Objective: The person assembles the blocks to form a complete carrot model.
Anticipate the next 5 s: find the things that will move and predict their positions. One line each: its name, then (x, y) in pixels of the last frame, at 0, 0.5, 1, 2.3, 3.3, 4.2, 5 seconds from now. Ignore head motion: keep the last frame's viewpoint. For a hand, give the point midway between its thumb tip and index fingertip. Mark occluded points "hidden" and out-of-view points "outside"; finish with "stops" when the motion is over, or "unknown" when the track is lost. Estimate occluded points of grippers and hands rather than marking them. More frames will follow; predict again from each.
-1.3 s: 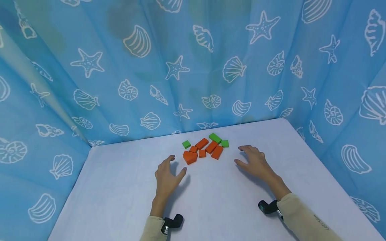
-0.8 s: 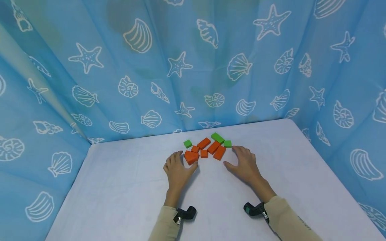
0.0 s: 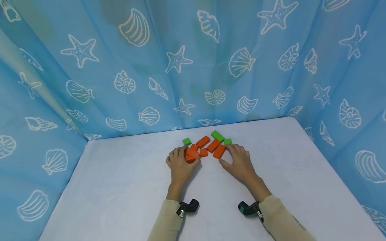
orange rectangular block: (192, 153) (198, 155) (202, 165) (204, 184) (204, 183) (202, 183) (201, 183)
orange rectangular block: (219, 151) (220, 151) (219, 152) (219, 151) (212, 178) (210, 182) (210, 183)
left hand: (196, 150) (201, 153) (206, 163) (208, 180) stops
right hand: (224, 151) (222, 151) (222, 151) (223, 151) (215, 176) (212, 180) (218, 148)

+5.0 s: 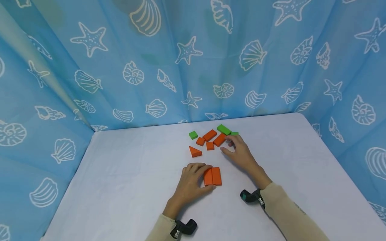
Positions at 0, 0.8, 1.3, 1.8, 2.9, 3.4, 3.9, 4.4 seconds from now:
orange rectangular block: (220, 140) (220, 141) (220, 146) (224, 161) (233, 177) (227, 177) stops
right hand: (225, 142) (224, 141) (224, 145) (227, 159) (235, 176) (230, 175) (228, 165) (219, 142)

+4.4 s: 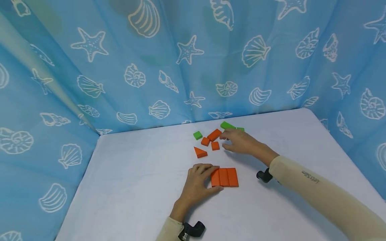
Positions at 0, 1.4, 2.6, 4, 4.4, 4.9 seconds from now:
orange rectangular block: (215, 177) (215, 177) (214, 176) (211, 162) stops
orange rectangular block: (224, 177) (224, 177) (222, 177) (218, 161) stops
orange rectangular block: (232, 177) (232, 177) (232, 179) (227, 163) stops
small orange square block: (215, 145) (246, 181) (239, 173) (244, 176) (225, 183) (218, 174)
left hand: (223, 174) (222, 174) (218, 175) (214, 162) stops
right hand: (223, 142) (248, 181) (242, 172) (245, 176) (229, 183) (221, 175)

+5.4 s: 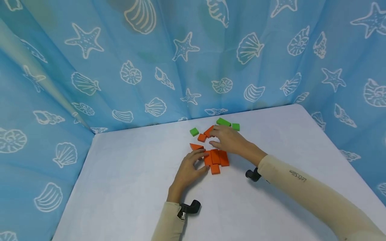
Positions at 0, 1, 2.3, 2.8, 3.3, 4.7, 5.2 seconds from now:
small orange square block: (202, 138) (214, 145) (224, 169) stops
right hand: (212, 141) (217, 146) (227, 169) (226, 168) (225, 167) (218, 129) (215, 130)

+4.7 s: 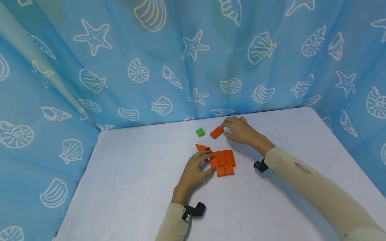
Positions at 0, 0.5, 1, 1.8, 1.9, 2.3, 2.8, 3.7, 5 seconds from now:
orange rectangular block: (217, 132) (217, 133) (223, 135) (232, 160) (232, 163) (229, 180) (231, 182) (227, 179) (226, 179)
right hand: (225, 131) (221, 131) (230, 136) (238, 160) (238, 163) (235, 178) (236, 180) (234, 177) (218, 141)

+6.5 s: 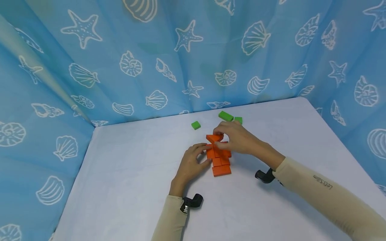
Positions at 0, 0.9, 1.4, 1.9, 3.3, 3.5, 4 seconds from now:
orange triangular block: (214, 139) (227, 178) stops
green rectangular block: (226, 116) (226, 116) (226, 116) (226, 118) (218, 140) stops
small green square block: (238, 120) (238, 120) (238, 120) (238, 120) (238, 120) (238, 121) (227, 129)
right hand: (217, 140) (229, 177) (226, 173) (231, 119) (237, 121) (241, 120) (230, 129)

